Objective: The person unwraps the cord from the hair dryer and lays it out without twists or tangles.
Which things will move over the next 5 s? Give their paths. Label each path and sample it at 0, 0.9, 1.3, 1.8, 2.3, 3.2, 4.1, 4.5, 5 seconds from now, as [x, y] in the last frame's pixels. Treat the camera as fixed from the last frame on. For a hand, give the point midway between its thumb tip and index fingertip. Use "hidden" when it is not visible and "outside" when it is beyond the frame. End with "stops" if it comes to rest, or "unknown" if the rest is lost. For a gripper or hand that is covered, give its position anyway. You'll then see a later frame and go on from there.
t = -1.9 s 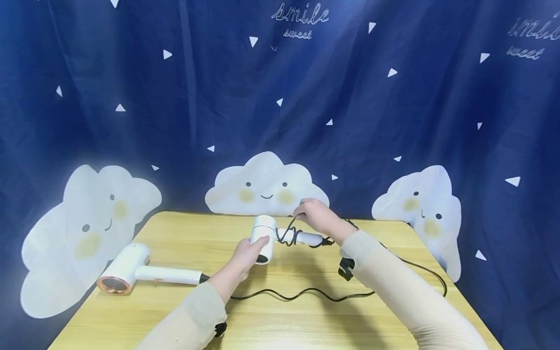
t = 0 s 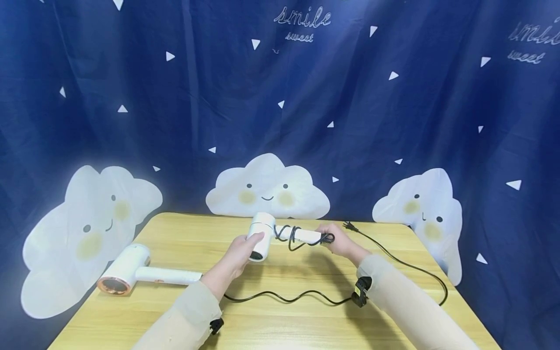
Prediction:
black power cord: [292, 238] [288, 239] [286, 241] [284, 242] [284, 242] [286, 232] [286, 229] stops
right hand: [312, 243] [310, 254] [310, 257] [310, 258] [308, 255] [306, 237] [311, 218] [312, 215] [317, 215]

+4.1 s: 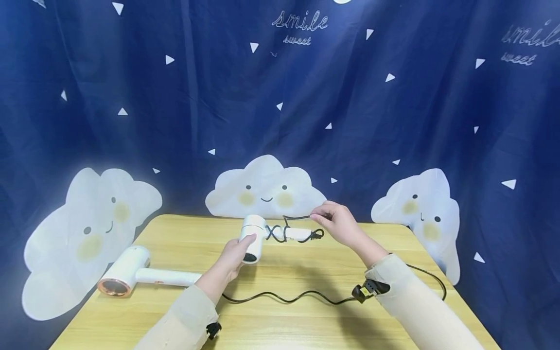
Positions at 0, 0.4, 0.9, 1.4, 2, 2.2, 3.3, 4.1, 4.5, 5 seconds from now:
right hand: [310, 219] [311, 215] [316, 215] [318, 220] [319, 229] [319, 235] [311, 254] [305, 257] [302, 254] [301, 243]

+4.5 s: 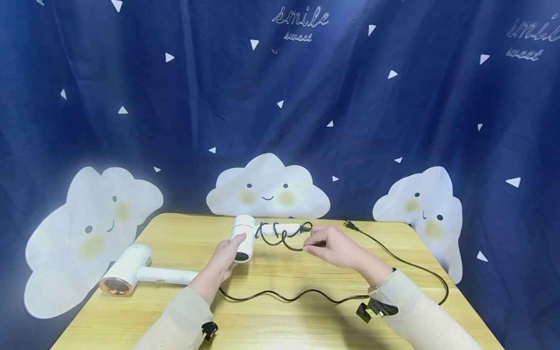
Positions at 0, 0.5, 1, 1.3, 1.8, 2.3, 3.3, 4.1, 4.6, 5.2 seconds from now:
black power cord: [283, 236] [284, 231] [286, 229] [288, 228] [289, 224] [291, 223] [296, 227] [294, 233] stops
right hand: [302, 253] [302, 242] [303, 236] [305, 232] [306, 224] [307, 218] [311, 218] [313, 223] [313, 226] [315, 228]

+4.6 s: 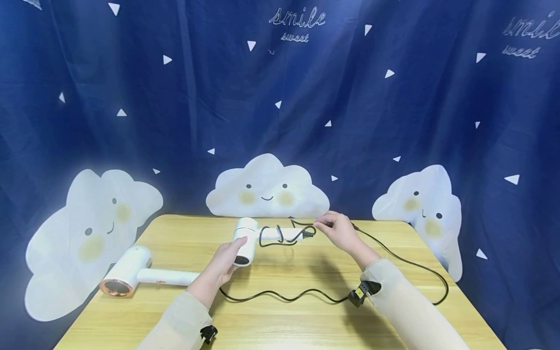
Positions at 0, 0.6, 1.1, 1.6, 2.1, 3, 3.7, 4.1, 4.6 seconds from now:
black power cord: [294, 235] [294, 237] [292, 238] [292, 239] [294, 240] [293, 237] [294, 234] [295, 228] [296, 224]
right hand: [313, 226] [315, 228] [314, 233] [317, 240] [316, 241] [314, 234] [311, 223] [311, 214] [310, 203]

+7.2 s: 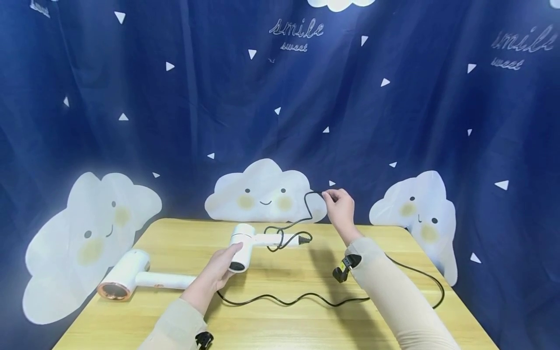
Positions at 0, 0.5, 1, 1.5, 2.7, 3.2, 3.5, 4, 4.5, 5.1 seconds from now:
black power cord: [297, 223] [297, 228] [297, 230] [301, 235] [302, 253] [305, 255] [307, 256] [309, 257] [312, 258] [315, 257]
right hand: [323, 194] [324, 199] [322, 211] [323, 221] [341, 241] [352, 252] [356, 257] [362, 261] [367, 265] [368, 266]

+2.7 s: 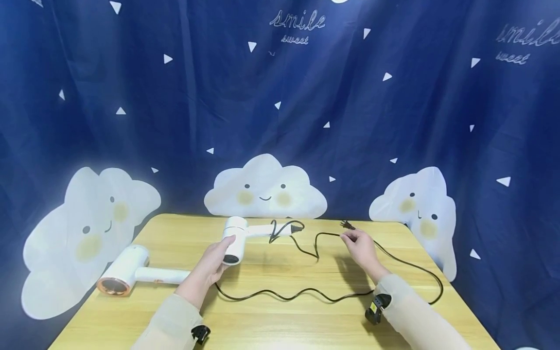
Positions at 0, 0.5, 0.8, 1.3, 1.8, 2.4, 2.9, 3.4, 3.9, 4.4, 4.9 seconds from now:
black power cord: [302, 249] [305, 250] [307, 252] [309, 253] [312, 254] [315, 252] [315, 251] [315, 251] [315, 251] [315, 251] [304, 242]
right hand: [341, 237] [351, 248] [355, 253] [361, 257] [366, 261] [367, 262] [362, 257] [336, 246] [316, 239] [308, 238] [301, 241]

